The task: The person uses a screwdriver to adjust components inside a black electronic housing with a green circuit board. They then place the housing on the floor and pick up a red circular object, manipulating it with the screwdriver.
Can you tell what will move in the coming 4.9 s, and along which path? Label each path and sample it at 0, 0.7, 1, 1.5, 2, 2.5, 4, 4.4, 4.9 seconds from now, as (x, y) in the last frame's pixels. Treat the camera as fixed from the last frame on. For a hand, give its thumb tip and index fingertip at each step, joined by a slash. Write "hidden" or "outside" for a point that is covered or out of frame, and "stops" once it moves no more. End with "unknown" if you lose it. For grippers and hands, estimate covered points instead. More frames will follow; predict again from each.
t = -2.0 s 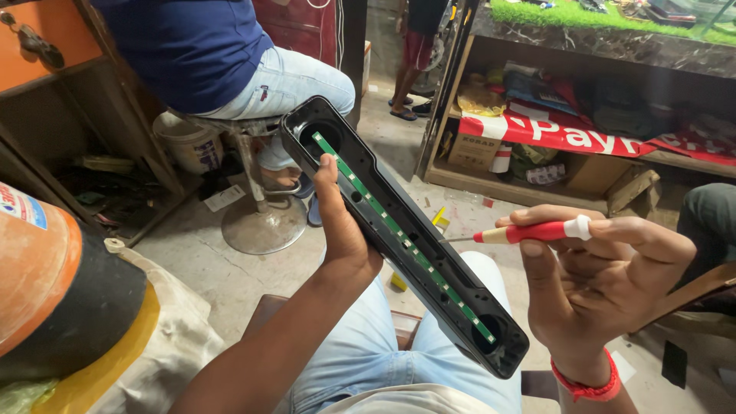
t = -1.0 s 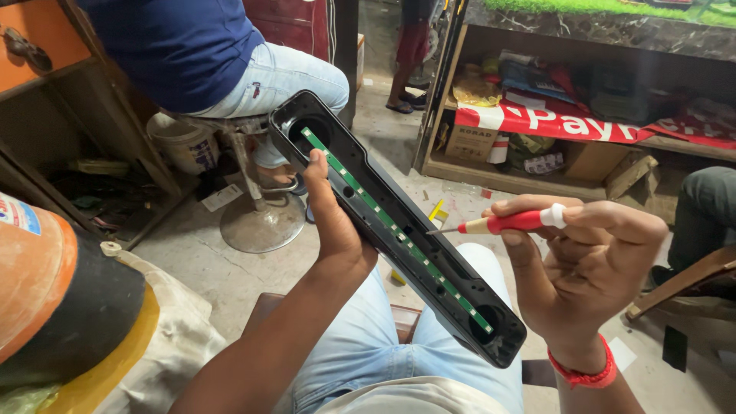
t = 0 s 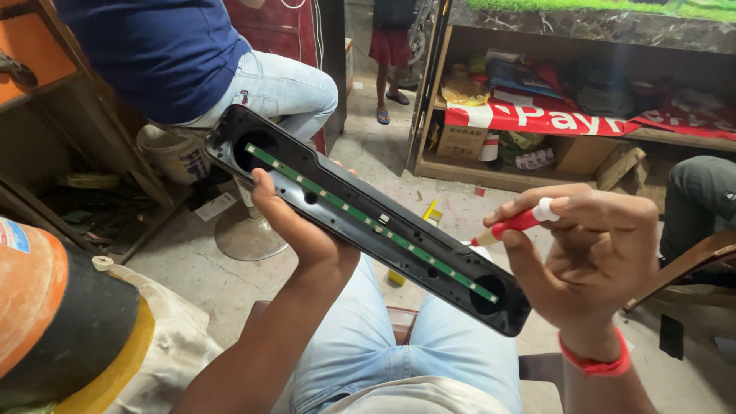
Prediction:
black speaker housing with green circuit strip: (371, 222) (391, 245) (382, 248) (371, 253) (367, 250) (359, 251) (345, 250) stops
red and cream screwdriver with white cap: (511, 225) (684, 327) (659, 334) (628, 349) (610, 359) (580, 356) (536, 341) (528, 335) (539, 344)
left hand: (255, 177)/(315, 166) (210, 193)/(304, 166) (199, 195)/(297, 169) (188, 195)/(290, 172) (191, 197)/(293, 172) (192, 200)/(277, 176) (186, 196)/(248, 170) (178, 191)/(250, 162) (178, 194)/(249, 165)
right hand: (467, 207)/(518, 183) (710, 315)/outside (676, 323)/outside (645, 342)/(719, 320) (620, 362)/(694, 357) (583, 360)/(654, 350) (545, 345)/(603, 342) (552, 332)/(583, 318) (571, 342)/(599, 332)

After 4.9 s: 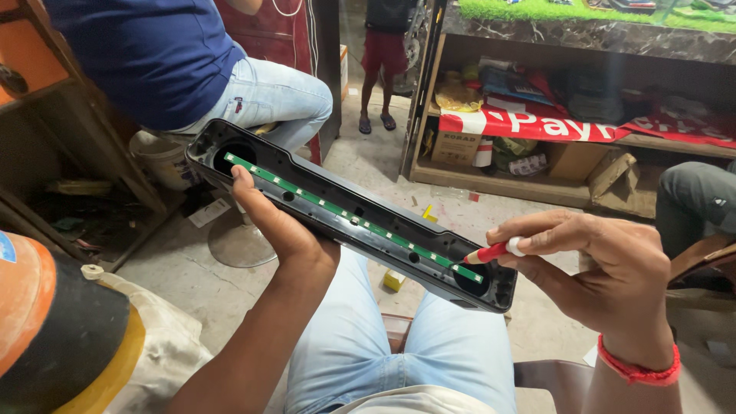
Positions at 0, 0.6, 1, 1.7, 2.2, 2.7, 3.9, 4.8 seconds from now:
right hand: (507, 250)/(521, 239) (513, 263)/(525, 253) (495, 262)/(519, 243) (511, 261)/(516, 247) (493, 263)/(510, 232) (494, 263)/(498, 245) (488, 267)/(506, 250) (506, 267)/(509, 250)

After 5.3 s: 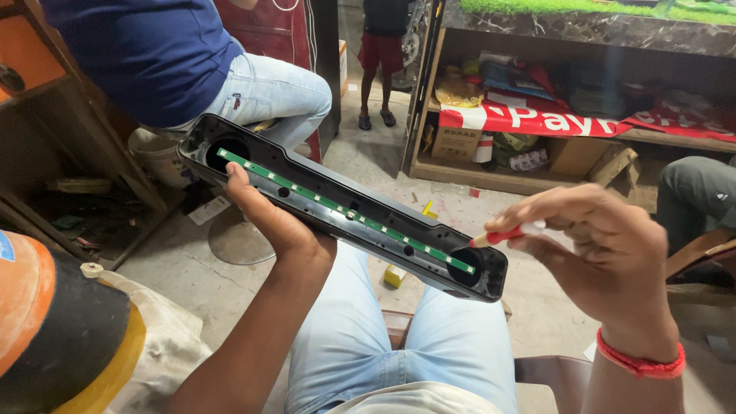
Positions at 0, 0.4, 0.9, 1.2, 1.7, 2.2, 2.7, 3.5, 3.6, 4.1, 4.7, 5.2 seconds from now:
red and cream screwdriver with white cap: (497, 237) (495, 237) (477, 245) (473, 247) (474, 247) (481, 252) (496, 232) (519, 243) (521, 246) (520, 249) (508, 243) (552, 214)
right hand: (516, 239)/(525, 211) (509, 240)/(530, 211) (492, 250)/(500, 236) (490, 257)/(493, 246) (469, 264)/(495, 239) (465, 270)/(507, 251) (514, 235)/(533, 212) (555, 233)/(577, 209) (557, 233)/(581, 209) (556, 233)/(583, 205) (549, 240)/(578, 198) (569, 199)/(541, 183)

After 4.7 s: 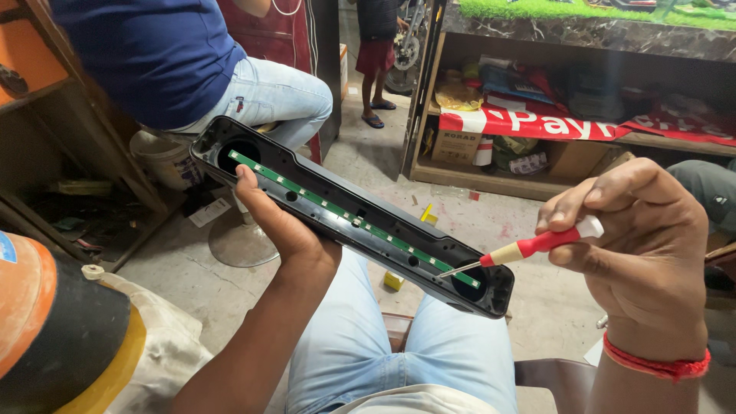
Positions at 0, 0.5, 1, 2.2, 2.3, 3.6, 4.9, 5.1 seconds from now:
black speaker housing with green circuit strip: (353, 216) (350, 215) (351, 216) (358, 205) (357, 205) (362, 202) (382, 237) (385, 252)
red and cream screwdriver with white cap: (521, 250) (567, 220) (511, 249) (488, 255) (484, 257) (428, 240) (398, 244) (399, 257)
left hand: (237, 171)/(281, 158) (233, 170)/(278, 156) (233, 170)/(278, 157) (316, 161)/(312, 159) (319, 164)/(317, 159) (360, 177)/(348, 153) (384, 222)/(387, 213) (387, 235)/(389, 225)
right hand: (564, 248)/(594, 205) (585, 206)/(556, 188) (462, 298)/(464, 228) (445, 295)/(441, 246) (438, 303)/(425, 236) (382, 269)/(398, 214) (377, 237)/(396, 225) (380, 249)/(394, 246)

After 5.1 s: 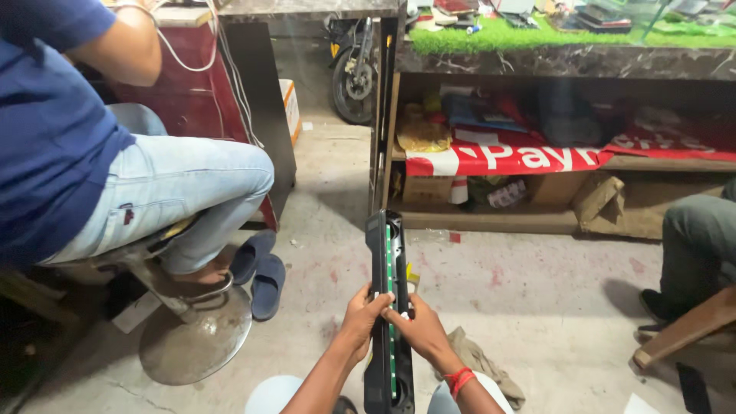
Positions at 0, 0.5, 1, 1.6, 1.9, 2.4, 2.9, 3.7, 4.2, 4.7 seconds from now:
black speaker housing with green circuit strip: (390, 313) (390, 326) (394, 343) (405, 359) (421, 372) (412, 348) (404, 352) hidden hidden hidden
red and cream screwdriver with white cap: (405, 315) (407, 334) (407, 344) (422, 358) (435, 369) (420, 349) (412, 355) (421, 372) (422, 365) (417, 359)
long yellow MZ box: (413, 278) (413, 278) (413, 278) (413, 278) (397, 297) (395, 288) (395, 291) (396, 307) (397, 301) (399, 294)
left hand: (390, 296)/(390, 282) (393, 319)/(390, 305) (396, 331)/(397, 324) (407, 337)/(402, 331) (395, 377)/(373, 351) (391, 385)/(385, 381) (392, 390)/(384, 385) outside/(398, 386) outside/(395, 378) (403, 408)/(400, 355)
right hand: (385, 312)/(397, 301) (389, 329)/(401, 323) (391, 340)/(407, 345) (403, 360)/(414, 364) (415, 367)/(428, 378) (398, 347)/(422, 356) (394, 354)/(415, 358) (402, 369)/(403, 371) (405, 362)/(410, 363) (405, 354)/(410, 346)

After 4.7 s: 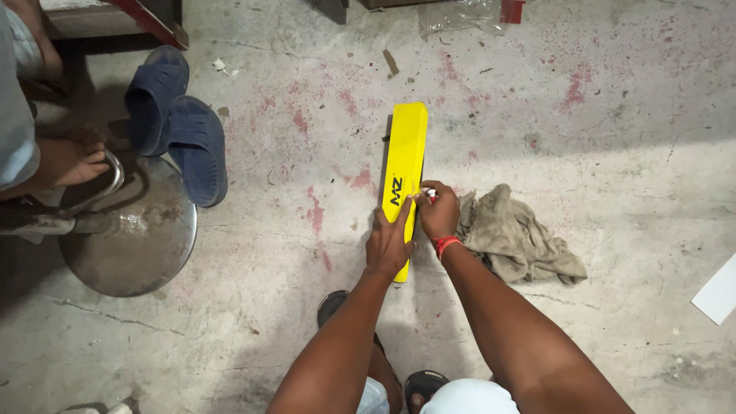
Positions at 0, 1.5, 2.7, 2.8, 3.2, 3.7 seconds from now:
left hand: (414, 246)/(408, 192) (414, 239)/(393, 186) (411, 245)/(410, 201) (414, 245)/(410, 200) (417, 253)/(410, 203) (418, 255)/(404, 211)
right hand: (415, 190)/(421, 179) (414, 193)/(419, 190) (416, 192)/(416, 192) (417, 194)/(418, 194) (407, 198)/(417, 201) (403, 201)/(418, 199)

